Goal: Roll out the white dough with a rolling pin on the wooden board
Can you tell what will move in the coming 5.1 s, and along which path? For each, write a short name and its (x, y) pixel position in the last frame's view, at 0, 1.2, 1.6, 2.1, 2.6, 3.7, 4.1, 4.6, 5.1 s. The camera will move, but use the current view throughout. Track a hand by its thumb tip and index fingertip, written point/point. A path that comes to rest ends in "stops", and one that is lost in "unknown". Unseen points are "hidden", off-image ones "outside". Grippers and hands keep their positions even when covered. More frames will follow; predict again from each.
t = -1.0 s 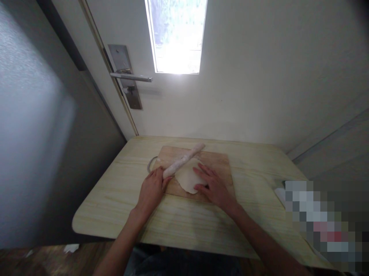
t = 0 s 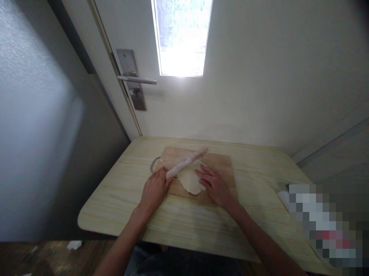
wooden rolling pin: (184, 164) (188, 170) (187, 181) (190, 179) (183, 187) (188, 180) (183, 188) (185, 181) (180, 182)
left hand: (173, 178)/(168, 171) (172, 184)/(169, 176) (169, 185)/(171, 175) (175, 163)/(174, 154) (166, 176)/(172, 164) (176, 162)/(176, 155) (166, 176)/(169, 160) (171, 164)/(172, 151) (166, 171)/(170, 159)
right hand: (201, 179)/(195, 171) (213, 168)/(207, 160) (203, 164)/(199, 158) (204, 167)/(202, 160) (199, 186)/(197, 171) (203, 174)/(200, 163) (196, 190)/(195, 174) (197, 178)/(197, 165) (191, 187)/(191, 172)

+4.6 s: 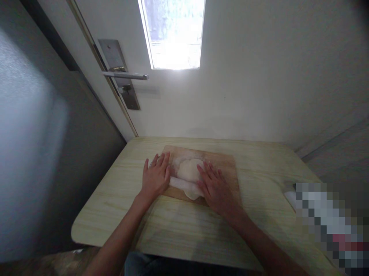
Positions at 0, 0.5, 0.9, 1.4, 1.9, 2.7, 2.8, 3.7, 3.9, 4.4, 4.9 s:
wooden rolling pin: (185, 186) (180, 187) (180, 190) (213, 144) (212, 147) (213, 148) (210, 149) (199, 189) (198, 186) (199, 197) (198, 204)
flat white dough: (193, 178) (194, 173) (194, 173) (196, 175) (199, 174) (205, 169) (204, 172) (201, 181) stops
wooden cutting board with metal handle: (197, 176) (199, 172) (198, 176) (200, 176) (196, 176) (195, 176) (195, 179) (193, 188) stops
left hand: (169, 167)/(170, 153) (164, 175)/(168, 162) (159, 180)/(157, 163) (186, 196)/(195, 166) (197, 194)/(202, 164) (215, 174)/(215, 159) (215, 176)/(214, 161) (186, 167)/(185, 161) (186, 168)/(184, 157) (185, 184)/(185, 167) (181, 195)/(181, 176)
right hand: (198, 181)/(198, 167) (192, 192)/(191, 175) (195, 199)/(191, 190) (224, 163)/(222, 157) (223, 163)/(221, 158) (224, 163)/(221, 158) (224, 165)/(220, 161) (216, 199)/(212, 184) (215, 185)/(213, 170) (214, 204)/(212, 183) (214, 214)/(211, 193)

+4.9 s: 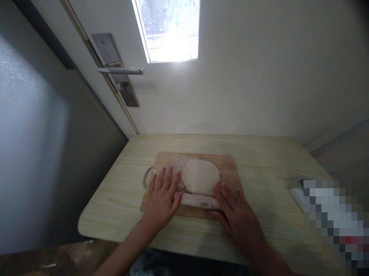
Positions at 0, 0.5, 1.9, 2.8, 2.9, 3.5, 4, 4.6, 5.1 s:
wooden rolling pin: (198, 201) (198, 184) (197, 202) (203, 167) (201, 174) (199, 164) (197, 157) (196, 162) (195, 165)
flat white dough: (200, 177) (201, 177) (200, 179) (200, 182) (200, 180) (200, 180) (200, 179) (200, 184) (198, 189)
wooden cutting board with metal handle: (194, 183) (194, 183) (194, 183) (197, 186) (195, 185) (196, 185) (198, 185) (198, 191) (196, 196)
left hand: (181, 192)/(181, 173) (184, 165)/(182, 151) (181, 193)/(181, 172) (180, 173)/(182, 166) (182, 176)/(182, 167) (191, 157)/(185, 146) (184, 140)/(179, 141) (182, 148)/(179, 145) (182, 151)/(180, 147)
right hand: (214, 211)/(212, 189) (214, 178)/(214, 165) (212, 209)/(210, 187) (228, 171)/(219, 162) (226, 175)/(217, 164) (209, 155)/(212, 149) (207, 145)/(209, 141) (209, 149)/(210, 144) (208, 157)/(207, 151)

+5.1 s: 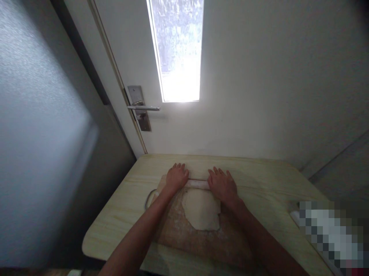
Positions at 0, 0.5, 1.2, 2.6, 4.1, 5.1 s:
wooden rolling pin: (198, 184) (197, 189) (202, 203) (202, 198) (198, 202) (198, 202)
left hand: (186, 170)/(184, 166) (187, 183)/(186, 175) (199, 193)/(200, 181) (193, 181)/(190, 183) (179, 184)/(178, 178) (175, 184)/(180, 177)
right hand: (210, 176)/(209, 171) (208, 189)/(208, 183) (210, 191)/(206, 182) (211, 183)/(212, 187) (216, 190)/(212, 183) (216, 188)/(211, 184)

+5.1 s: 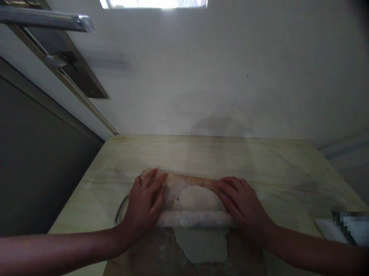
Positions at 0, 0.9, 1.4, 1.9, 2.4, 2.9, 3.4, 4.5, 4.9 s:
wooden rolling pin: (195, 219) (194, 217) (196, 217) (195, 218) (194, 210) (199, 219) (198, 216) (196, 201) (196, 199)
flat white dough: (199, 223) (200, 219) (200, 217) (201, 222) (200, 219) (200, 227) (200, 226) (197, 214) (197, 214)
wooden cutting board with metal handle: (190, 235) (190, 235) (190, 235) (190, 235) (190, 235) (193, 237) (193, 236) (194, 228) (194, 232)
left hand: (159, 190)/(167, 175) (160, 191)/(169, 179) (158, 194)/(169, 179) (156, 194)/(167, 179) (160, 192)/(161, 173) (166, 212)/(169, 189) (168, 204)/(171, 182) (173, 186)/(172, 164) (174, 180)/(173, 160)
right hand: (222, 196)/(213, 185) (223, 196)/(213, 182) (225, 196)/(213, 182) (223, 191)/(213, 180) (224, 191)/(216, 178) (231, 214)/(221, 195) (226, 207)/(217, 187) (211, 191)/(211, 169) (210, 184)/(211, 163)

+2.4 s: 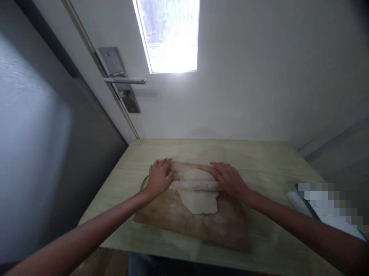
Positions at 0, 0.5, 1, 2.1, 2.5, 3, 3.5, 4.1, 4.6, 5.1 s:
wooden rolling pin: (194, 186) (197, 188) (196, 187) (195, 179) stops
left hand: (171, 172)/(171, 161) (175, 180)/(176, 169) (176, 176)/(178, 165) (179, 169)/(179, 155) (180, 165)/(179, 153) (180, 162)/(177, 150) stops
right hand: (214, 171)/(210, 165) (218, 182)/(213, 174) (215, 179)/(210, 169) (206, 170)/(206, 158) (205, 166)/(207, 155) (205, 164)/(207, 153) (204, 162)/(206, 151) (204, 164)/(206, 153) (203, 166)/(205, 155) (202, 171)/(204, 158)

